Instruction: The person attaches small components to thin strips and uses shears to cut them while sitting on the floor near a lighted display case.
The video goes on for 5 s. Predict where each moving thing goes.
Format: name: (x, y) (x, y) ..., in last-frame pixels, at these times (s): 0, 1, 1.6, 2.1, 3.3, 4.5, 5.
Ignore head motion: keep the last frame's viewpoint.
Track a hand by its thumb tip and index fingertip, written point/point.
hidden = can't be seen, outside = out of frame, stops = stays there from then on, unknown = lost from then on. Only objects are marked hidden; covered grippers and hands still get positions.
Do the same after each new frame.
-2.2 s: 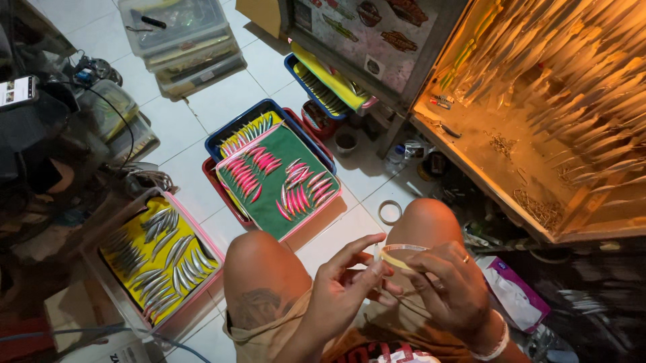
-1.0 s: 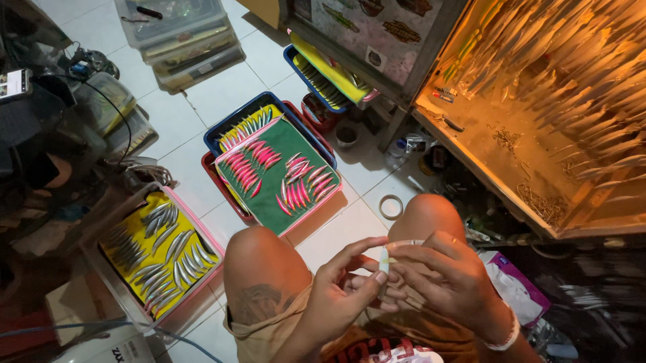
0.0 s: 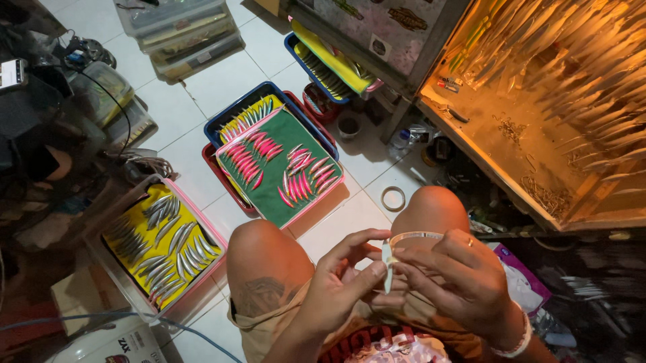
small white fishing lure: (388, 266) (389, 278) (390, 281) (394, 275) (380, 251) (388, 255) (389, 253)
thin roll of yellowish masking tape: (417, 249) (418, 252) (419, 254) (420, 252) (407, 234) (418, 234) (415, 232)
left hand: (382, 265)/(387, 236) (382, 269)/(396, 246) (384, 265)/(396, 249) (396, 289)/(396, 250) (382, 257)/(380, 225) (392, 267)/(386, 231) (395, 266)/(390, 230)
right hand: (406, 268)/(402, 255) (404, 279)/(398, 261) (406, 277)/(400, 260) (411, 262)/(404, 254) (415, 242)/(418, 217) (382, 318)/(424, 307) (379, 303)/(417, 295)

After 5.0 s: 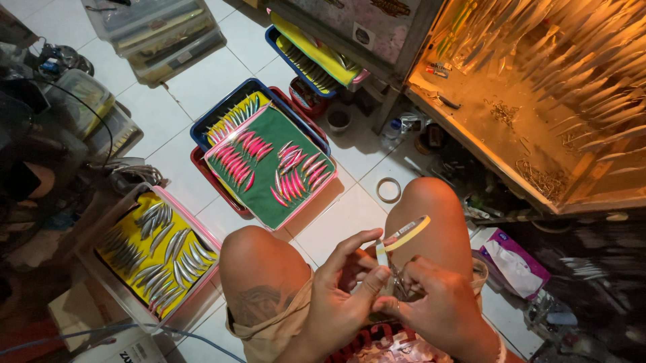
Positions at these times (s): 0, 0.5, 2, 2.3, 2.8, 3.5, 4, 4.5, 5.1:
small white fishing lure: (382, 257) (380, 251) (372, 246) (376, 251) (378, 256) (380, 258) (379, 257) (377, 253) (381, 257)
thin roll of yellowish masking tape: (407, 233) (404, 232) (405, 246) stops
small metal scissors: (399, 283) (402, 270) (461, 289) (451, 290) (452, 292) (450, 290) (453, 292) (457, 300) (452, 297)
left hand: (388, 270)/(381, 232) (385, 262)/(374, 226) (381, 256)/(370, 219) (382, 262)/(375, 223) (379, 264)/(377, 226) stops
right hand: (375, 305)/(414, 294) (395, 294)/(397, 293) (419, 249)/(431, 259) (413, 254)/(420, 251) (412, 255)/(427, 247) (413, 255)/(425, 247) (415, 254)/(426, 249) (416, 259)/(429, 255) (413, 258)/(429, 250)

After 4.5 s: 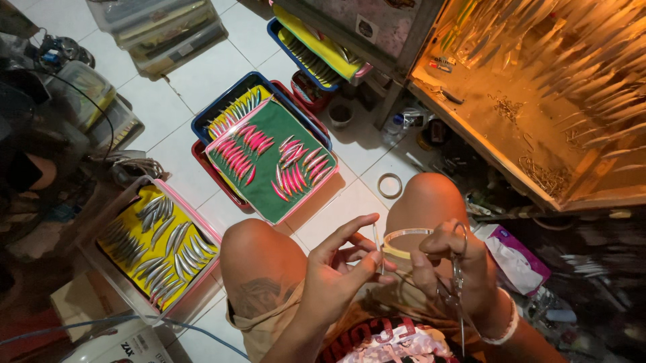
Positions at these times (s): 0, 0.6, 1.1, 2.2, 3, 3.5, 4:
small white fishing lure: (378, 247) (382, 251) (381, 249) (382, 250) (387, 255) stops
small metal scissors: (458, 294) (454, 292) (459, 294) (449, 290) (435, 282) (432, 280) (440, 286)
left hand: (379, 252)/(377, 219) (380, 253)/(382, 220) (379, 252)/(381, 219) (379, 251)/(382, 221) (386, 265)/(384, 226) (388, 268)/(386, 227) (392, 267)/(389, 227)
right hand: (418, 253)/(431, 250) (414, 252)/(431, 244) (419, 252)/(433, 247) (413, 253)/(428, 245) (402, 258)/(429, 254) (401, 259)/(432, 258) (403, 260)/(438, 262)

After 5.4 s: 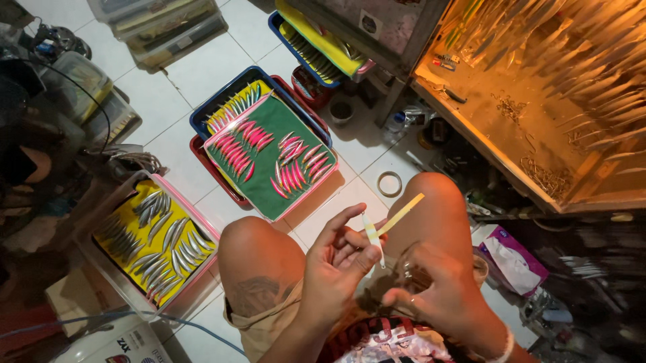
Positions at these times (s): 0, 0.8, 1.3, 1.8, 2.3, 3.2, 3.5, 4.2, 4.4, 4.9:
small white fishing lure: (373, 238) (380, 245) (376, 239) (382, 245) (373, 235) (382, 243) (382, 243) (384, 244) stops
thin roll of yellowish masking tape: (401, 214) (403, 216) (394, 213) (403, 223) (425, 233) (412, 243) stops
small metal scissors: (412, 276) (397, 268) (450, 298) (481, 254) (494, 262) (456, 291) stops
left hand: (376, 247)/(362, 207) (384, 255)/(371, 218) (381, 251)/(365, 211) (387, 257)/(375, 213) (377, 246)/(362, 206) (388, 260)/(378, 213) (385, 260)/(378, 213) (384, 257)/(379, 214) stops
right hand: (383, 300)/(403, 278) (377, 275)/(411, 280) (405, 296)/(409, 284) (431, 243)/(440, 220) (446, 230)/(472, 219) (416, 252)/(436, 249) (416, 252)/(433, 250) (416, 251)/(434, 249) (416, 251)/(433, 248) (414, 254)/(438, 244)

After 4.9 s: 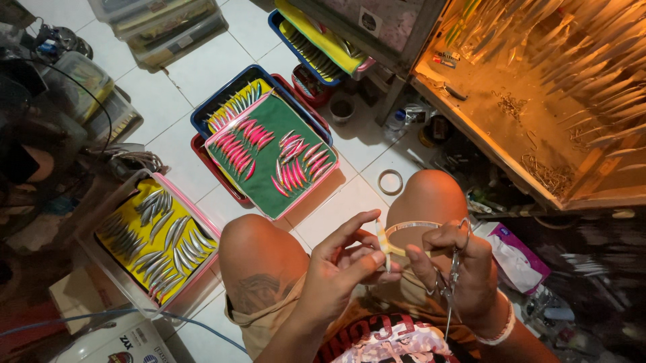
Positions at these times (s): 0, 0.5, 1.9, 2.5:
small white fishing lure: (385, 244) (385, 246) (371, 230) (381, 240)
thin roll of yellowish masking tape: (414, 239) (416, 242) (406, 218) (411, 224)
small metal scissors: (450, 287) (452, 289) (424, 275) (401, 273)
left hand: (381, 254)/(378, 215) (389, 266)/(381, 218) (377, 247)/(358, 201) (385, 253)/(370, 212)
right hand: (413, 251)/(437, 241) (414, 251)/(435, 247) (387, 291)/(414, 280) (378, 282)/(413, 282)

